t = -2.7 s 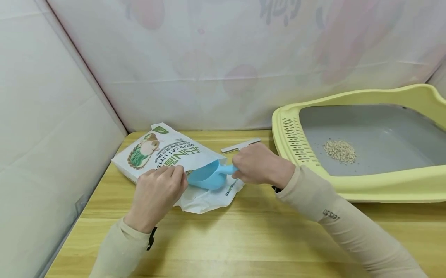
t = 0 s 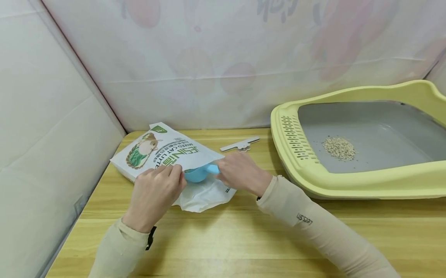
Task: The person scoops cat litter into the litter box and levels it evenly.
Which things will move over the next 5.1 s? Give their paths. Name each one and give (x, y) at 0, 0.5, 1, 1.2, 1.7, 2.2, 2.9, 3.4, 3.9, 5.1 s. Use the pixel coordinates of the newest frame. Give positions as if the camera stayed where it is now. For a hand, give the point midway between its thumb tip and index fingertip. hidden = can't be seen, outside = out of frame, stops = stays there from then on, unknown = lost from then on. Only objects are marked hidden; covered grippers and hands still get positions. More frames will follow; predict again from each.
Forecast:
blue plastic scoop: (199, 173) (200, 174) (200, 174) (200, 174) (200, 174) (204, 172) (207, 169) (210, 168) (214, 168) hidden
right hand: (228, 176) (233, 181) (234, 186) (234, 187) (234, 186) (240, 183) (247, 180) (253, 177) (259, 174) unknown

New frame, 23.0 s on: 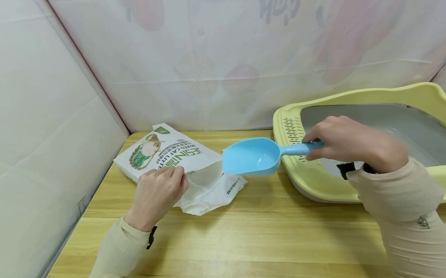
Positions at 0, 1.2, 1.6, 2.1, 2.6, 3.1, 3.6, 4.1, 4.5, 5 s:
blue plastic scoop: hidden (237, 175) (230, 178) (223, 180) (215, 182) (208, 182) (203, 182) (199, 182) stops

